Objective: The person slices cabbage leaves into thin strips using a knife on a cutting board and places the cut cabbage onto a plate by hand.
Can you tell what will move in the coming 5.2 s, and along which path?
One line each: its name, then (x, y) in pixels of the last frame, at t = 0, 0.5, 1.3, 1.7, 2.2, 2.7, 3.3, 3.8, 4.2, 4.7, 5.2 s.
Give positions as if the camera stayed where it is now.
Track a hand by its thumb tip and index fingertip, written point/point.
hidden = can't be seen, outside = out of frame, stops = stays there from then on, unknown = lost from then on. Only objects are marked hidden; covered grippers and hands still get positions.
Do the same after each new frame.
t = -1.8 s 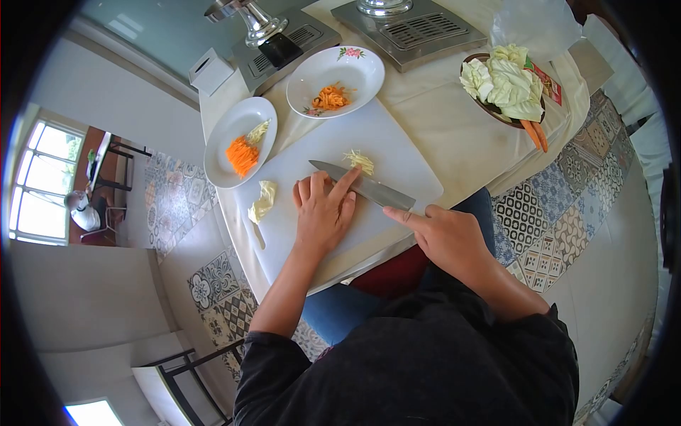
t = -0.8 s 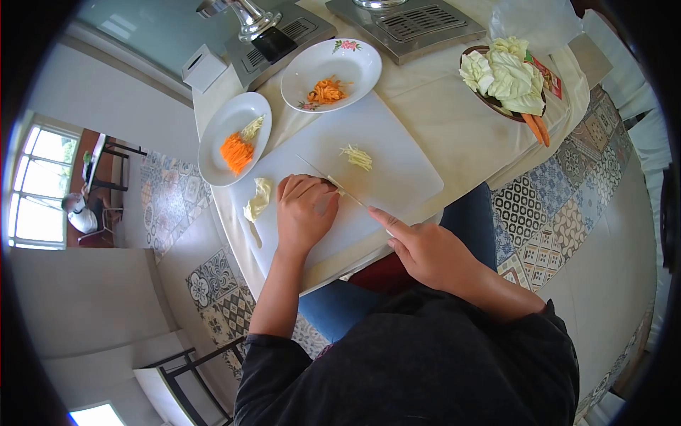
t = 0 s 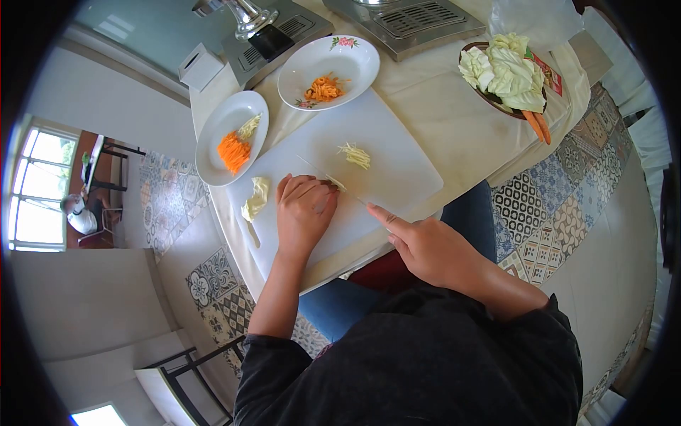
kitchen knife with white handle: (349, 194) (349, 193) (346, 193) (362, 193) (385, 189) (382, 192) (374, 195) (355, 202) (354, 203) (353, 202) (350, 195)
left hand: (332, 194)/(329, 192) (332, 193)/(330, 193) (331, 195)/(328, 195) (330, 194)/(329, 193) (332, 193)/(334, 179) (342, 191)/(346, 163) (334, 196)/(331, 191) (334, 197)/(331, 192) stops
right hand: (393, 239)/(374, 204) (393, 231)/(374, 198) (393, 241)/(371, 208) (407, 237)/(385, 209) (424, 230)/(400, 207) (429, 233)/(398, 211) (408, 243)/(390, 201) (391, 253)/(376, 210) (390, 253)/(374, 211) (392, 258)/(376, 215) (385, 244)/(370, 204)

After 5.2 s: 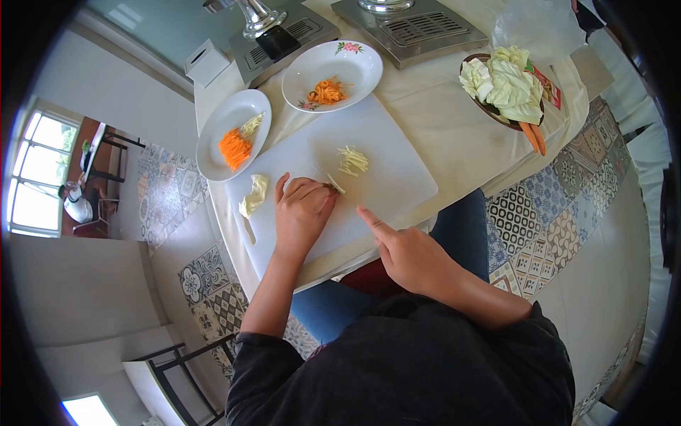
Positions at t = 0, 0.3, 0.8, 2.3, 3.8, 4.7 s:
kitchen knife with white handle: (347, 196) (370, 218) (377, 208) (381, 201) (337, 217) (344, 225)
crumpled cabbage leaf chunk: (253, 195) (253, 195) (253, 195) (276, 195) (315, 196) (316, 197)
left hand: (330, 197)/(328, 197) (330, 197)/(328, 194) (336, 199)/(333, 194) (274, 213)/(261, 200) (317, 214)/(305, 199) (318, 214)/(307, 202)
right hand: (379, 245)/(366, 206) (411, 272)/(396, 229) (423, 257)/(402, 220) (426, 246)/(406, 210) (374, 255)/(354, 215) (384, 268)/(364, 225)

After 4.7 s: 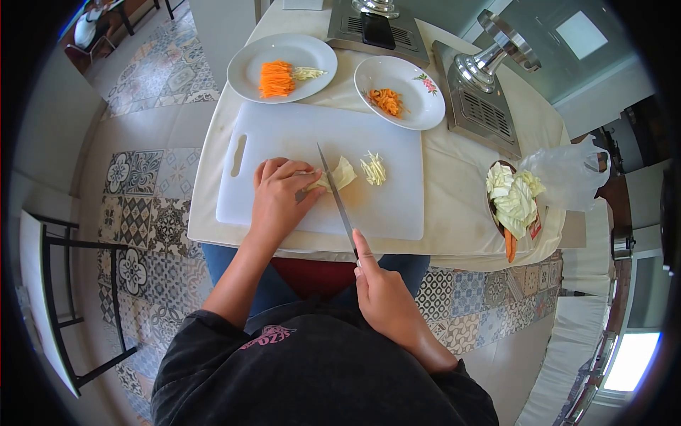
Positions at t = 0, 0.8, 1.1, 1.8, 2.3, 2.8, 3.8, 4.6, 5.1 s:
kitchen knife with white handle: (345, 218) (347, 220) (341, 216) (372, 242) (392, 240) (381, 223) (359, 210) (370, 221) (358, 204)
crumpled cabbage leaf chunk: (331, 177) (326, 175) (279, 148) (274, 145) stops
flat pale cabbage leaf section: hidden (343, 174) (343, 174) (343, 176) (328, 181) (338, 185) stops
left hand: (318, 192)/(318, 175) (313, 183)/(311, 168) (282, 155)/(274, 141) (330, 169)/(348, 164) (313, 181)/(327, 168) (330, 205)/(339, 182) (329, 209)/(334, 188) (334, 202)/(335, 189) (332, 201)/(338, 189)
right hand: (357, 276)/(362, 229) (357, 274)/(361, 230) (355, 276)/(356, 232) (403, 305)/(395, 269) (421, 297)/(416, 260) (403, 272)/(401, 237) (384, 262)/(377, 227) (398, 271)/(392, 235) (381, 250)/(375, 213)

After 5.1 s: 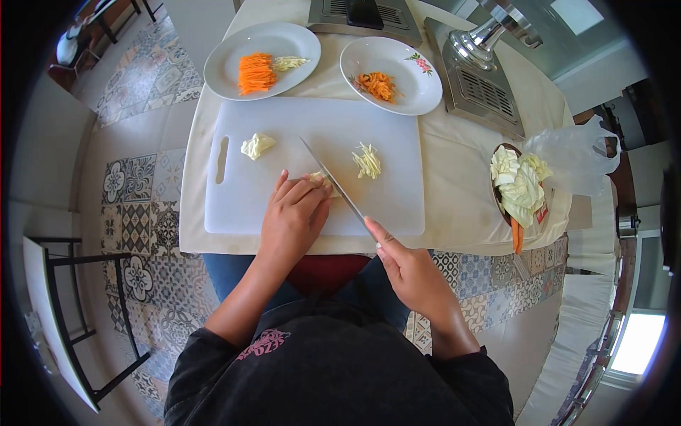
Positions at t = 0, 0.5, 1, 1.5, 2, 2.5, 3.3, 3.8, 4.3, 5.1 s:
kitchen knife with white handle: (351, 204) (351, 212) (370, 237) (373, 241) (371, 226) (360, 226) (360, 225) (360, 220) (366, 233) (347, 210)
right hand: (378, 252)/(370, 213) (377, 264)/(369, 225) (398, 295)/(392, 257) (401, 296)/(395, 261) (398, 276)/(390, 243) (383, 277)/(380, 240) (386, 279)/(380, 240) (387, 270)/(381, 230) (395, 291)/(389, 250) (375, 266)/(363, 226)

